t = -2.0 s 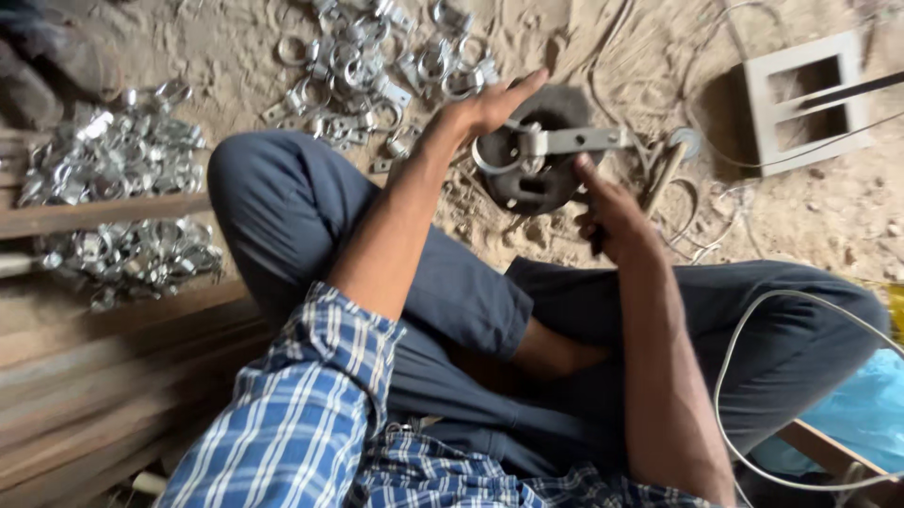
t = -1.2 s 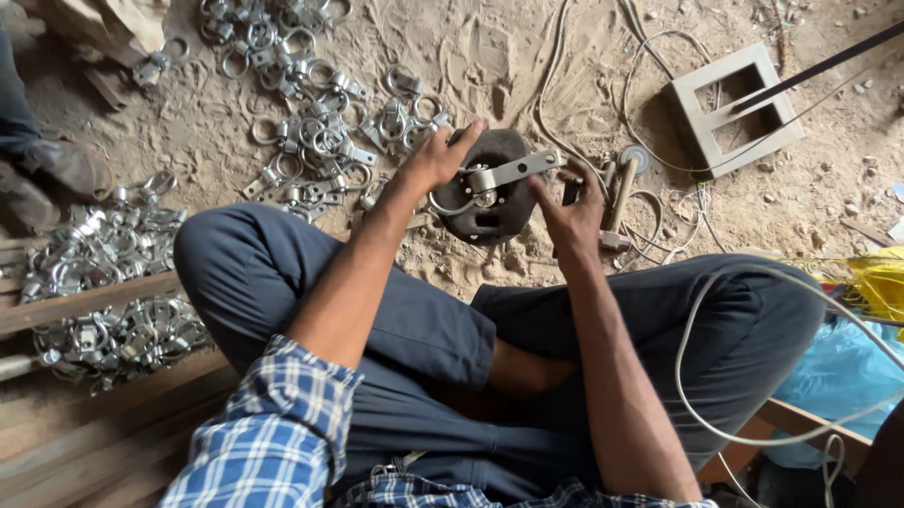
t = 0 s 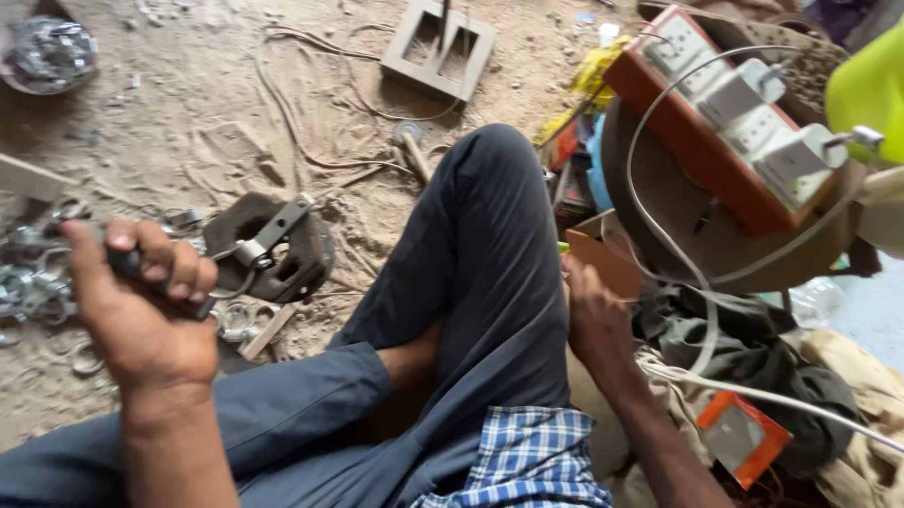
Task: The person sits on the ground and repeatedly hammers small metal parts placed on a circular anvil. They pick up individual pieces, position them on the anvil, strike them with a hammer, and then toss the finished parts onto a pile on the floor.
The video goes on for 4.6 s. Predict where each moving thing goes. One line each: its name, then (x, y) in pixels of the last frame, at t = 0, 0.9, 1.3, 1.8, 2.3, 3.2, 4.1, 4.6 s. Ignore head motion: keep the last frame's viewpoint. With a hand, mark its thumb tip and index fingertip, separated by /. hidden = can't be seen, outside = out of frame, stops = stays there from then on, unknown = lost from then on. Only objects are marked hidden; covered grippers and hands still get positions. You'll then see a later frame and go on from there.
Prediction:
metal strap with ring: (261, 243) (261, 243) (263, 235) (227, 257) (230, 256) (198, 242) (174, 244) (180, 243)
dark steel hammer: hidden (616, 295) (330, 269) (260, 197) (296, 208) (316, 222) (215, 219) (227, 234)
short steel punch: (153, 279) (145, 282) (181, 275) (134, 287) (139, 282) (105, 269) (83, 283) (88, 280)
left hand: (71, 234)/(134, 268) (179, 269)/(161, 277) (212, 279)/(185, 282) (162, 284)/(143, 285) (165, 285)/(150, 290) (126, 272)/(111, 278) (99, 279)/(69, 285) (106, 280)/(81, 289)
right hand: (554, 282)/(565, 256) (610, 311)/(614, 302) (344, 295)/(349, 300) (273, 238)/(268, 174) (306, 232)/(288, 185) (325, 236)/(306, 195) (233, 235)/(193, 200) (254, 254)/(220, 209)

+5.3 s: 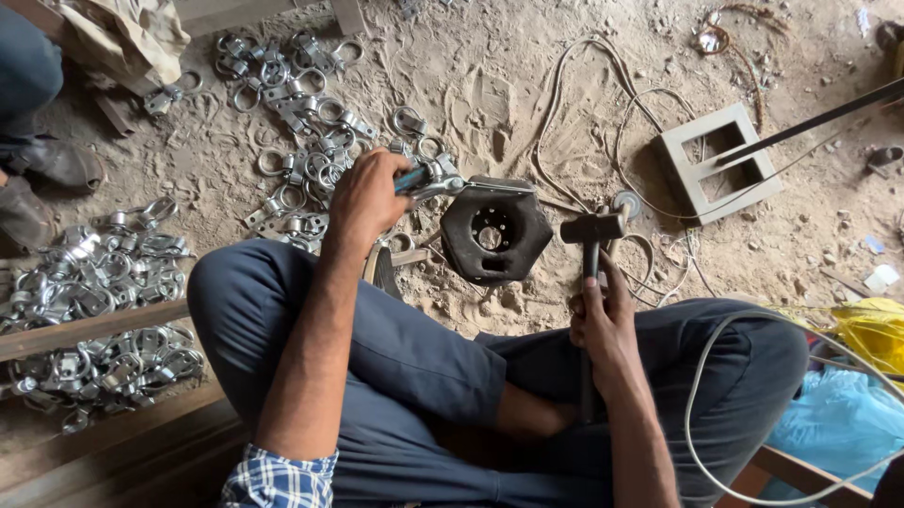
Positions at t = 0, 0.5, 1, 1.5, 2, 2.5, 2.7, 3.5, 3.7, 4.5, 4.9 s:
dark steel hammer: (590, 271) (591, 274) (557, 230) (528, 194) (633, 125) (562, 147) (570, 150) (506, 200) (547, 184) (538, 189) (506, 210)
short steel punch: (408, 179) (408, 170) (410, 156) (411, 151) (419, 156) (422, 155) (422, 154) (417, 158) (418, 157) (428, 161) (430, 161)
left hand: (412, 203)/(407, 180) (419, 185)/(406, 164) (422, 169)/(405, 156) (419, 163)/(405, 153) (423, 169)/(409, 154) (426, 167)/(412, 152) (426, 167)/(412, 150) (424, 169)/(412, 154) (422, 170)/(412, 157) (427, 176)/(421, 161) (433, 177)/(425, 160)
right hand: (588, 282)/(595, 254) (582, 283)/(598, 255) (561, 263)/(572, 214) (530, 220)/(539, 177) (585, 193)/(616, 140) (553, 197)/(577, 143) (537, 195)/(559, 145) (511, 236)/(513, 187) (540, 229)/(552, 177) (534, 229)/(544, 179) (516, 235)/(524, 185)

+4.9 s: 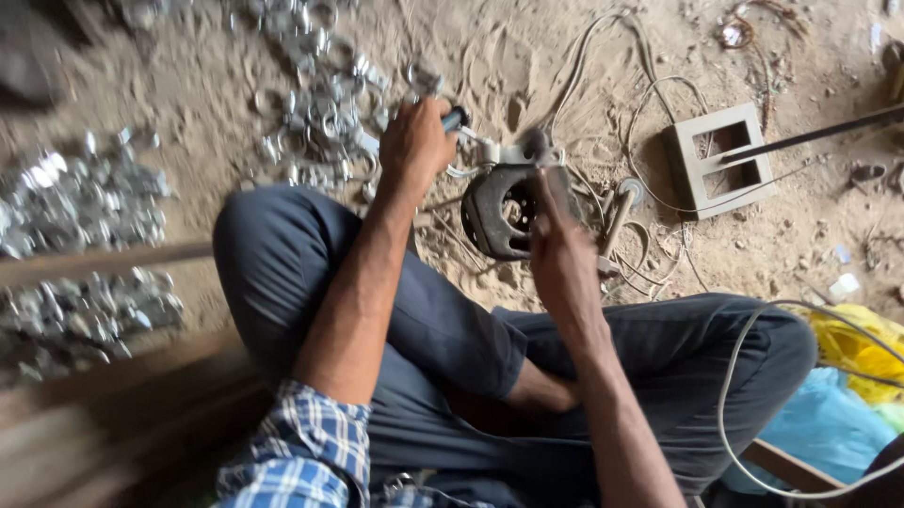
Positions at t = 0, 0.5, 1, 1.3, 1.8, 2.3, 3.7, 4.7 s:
metal strap with ring: (501, 152) (504, 157) (478, 132) (474, 148) (528, 129) (502, 196) (471, 158) (481, 145)
dark steel hammer: (542, 183) (662, 145) (557, 193) (623, 210) (640, 252) (641, 252) (593, 224) (607, 159)
short steel punch: (451, 121) (454, 120) (453, 124) (454, 115) (479, 114) (458, 134) (396, 116) (407, 106)
left hand: (452, 139)/(445, 119) (455, 137)/(441, 117) (458, 140)/(447, 128) (463, 126)/(448, 114) (511, 127)/(495, 127) (471, 155)/(461, 141) (400, 131)/(395, 126) (415, 138)/(396, 110)
right hand: (549, 211)/(567, 158) (625, 207)/(671, 146) (560, 235)/(573, 179) (614, 251)/(640, 195) (629, 267)/(623, 260) (626, 272)/(648, 245) (583, 254)/(608, 206) (575, 212)/(605, 160)

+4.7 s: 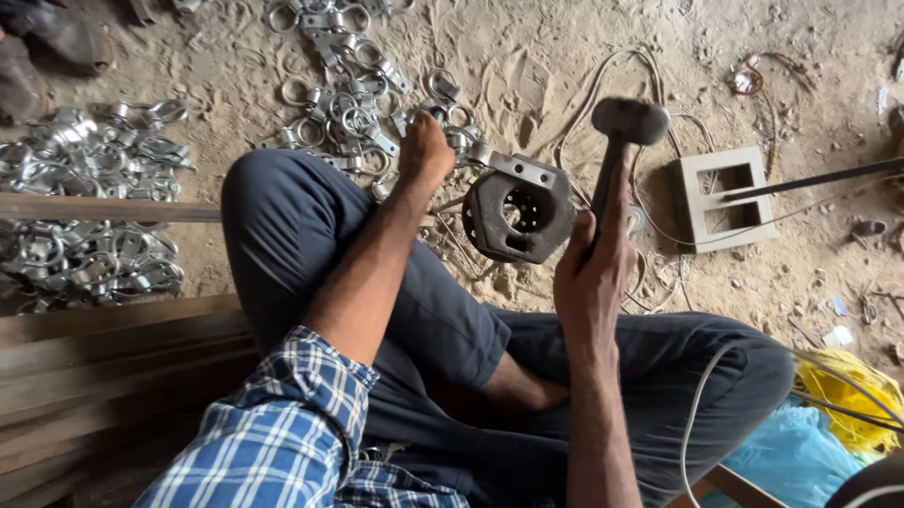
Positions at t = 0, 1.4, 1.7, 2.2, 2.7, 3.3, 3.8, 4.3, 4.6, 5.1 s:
metal strap with ring: (497, 161) (500, 161) (494, 161) (501, 166) (500, 166) (510, 169) (508, 173) (512, 175) (520, 194) (522, 205)
dark steel hammer: (614, 169) (563, 170) (524, 192) (574, 165) (544, 195) (545, 188) (617, 176) (582, 251) (616, 279) (588, 289)
short steel punch: (434, 117) (440, 117) (437, 116) (442, 126) (439, 124) (448, 127) (449, 128) (450, 136) (452, 164) (450, 175)
left hand: (437, 147)/(423, 119) (443, 147)/(428, 118) (438, 147)/(427, 123) (442, 156)/(430, 130) (445, 155)/(434, 128) (447, 149)/(436, 124) (451, 148)/(434, 123) (452, 154)/(435, 134) (461, 180)/(447, 172) (459, 195)/(448, 195)
right hand: (581, 216)/(613, 169) (555, 210)/(569, 164) (525, 223)/(533, 173) (551, 221)/(588, 170) (541, 247)/(549, 207) (538, 226)/(561, 177) (586, 224)/(627, 178) (570, 287)/(591, 238) (605, 293)/(626, 261) (597, 282)/(591, 278)

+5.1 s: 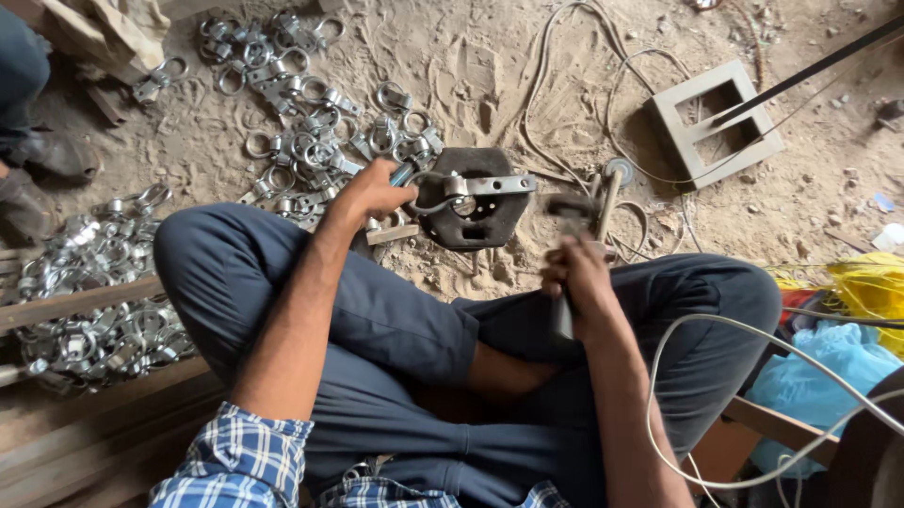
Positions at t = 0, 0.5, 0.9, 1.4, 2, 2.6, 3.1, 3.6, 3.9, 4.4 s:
dark steel hammer: (568, 251) (569, 246) (553, 249) (584, 222) (569, 144) (586, 145) (585, 146) (600, 146) (590, 148) (582, 145)
short steel punch: (401, 175) (406, 181) (389, 159) (470, 162) (521, 181) (526, 185) (519, 185) (534, 190) (528, 185) (515, 188)
left hand: (415, 193)/(407, 195) (422, 192)/(398, 190) (400, 147)/(388, 168) (495, 170)/(493, 160) (527, 204)/(526, 161) (514, 202)/(507, 192) (514, 206)/(514, 181) (517, 208)/(514, 177) (507, 190)/(515, 166) (526, 191)/(524, 181)
right hand: (574, 241)/(569, 239) (576, 236)/(571, 214) (559, 238)/(553, 218) (573, 215)/(572, 231) (547, 157)/(552, 163) (563, 161)/(567, 161) (546, 162)/(571, 143) (564, 167)/(580, 164) (557, 165)/(574, 158) (563, 160)/(569, 155)

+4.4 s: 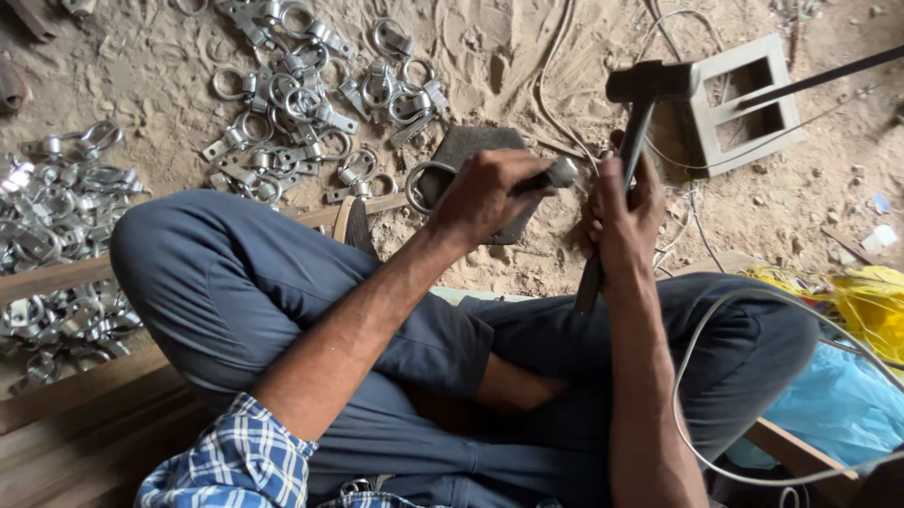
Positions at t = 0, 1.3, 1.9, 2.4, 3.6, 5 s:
dark steel hammer: (633, 141) (868, 274) (695, 307) (676, 283) (672, 262) (667, 260)
short steel punch: (541, 179) (542, 178) (492, 153) (511, 181) (511, 172) (510, 170)
left hand: (554, 185)/(552, 171) (551, 197)/(545, 184) (526, 171)/(520, 160) (540, 198)/(542, 172) (546, 187)/(543, 168) (536, 184)/(532, 170)
right hand: (609, 159)/(611, 147) (676, 307)/(663, 265) (691, 321)/(659, 328) (674, 301)/(640, 291) (676, 282)/(638, 275) (669, 280)/(633, 276)

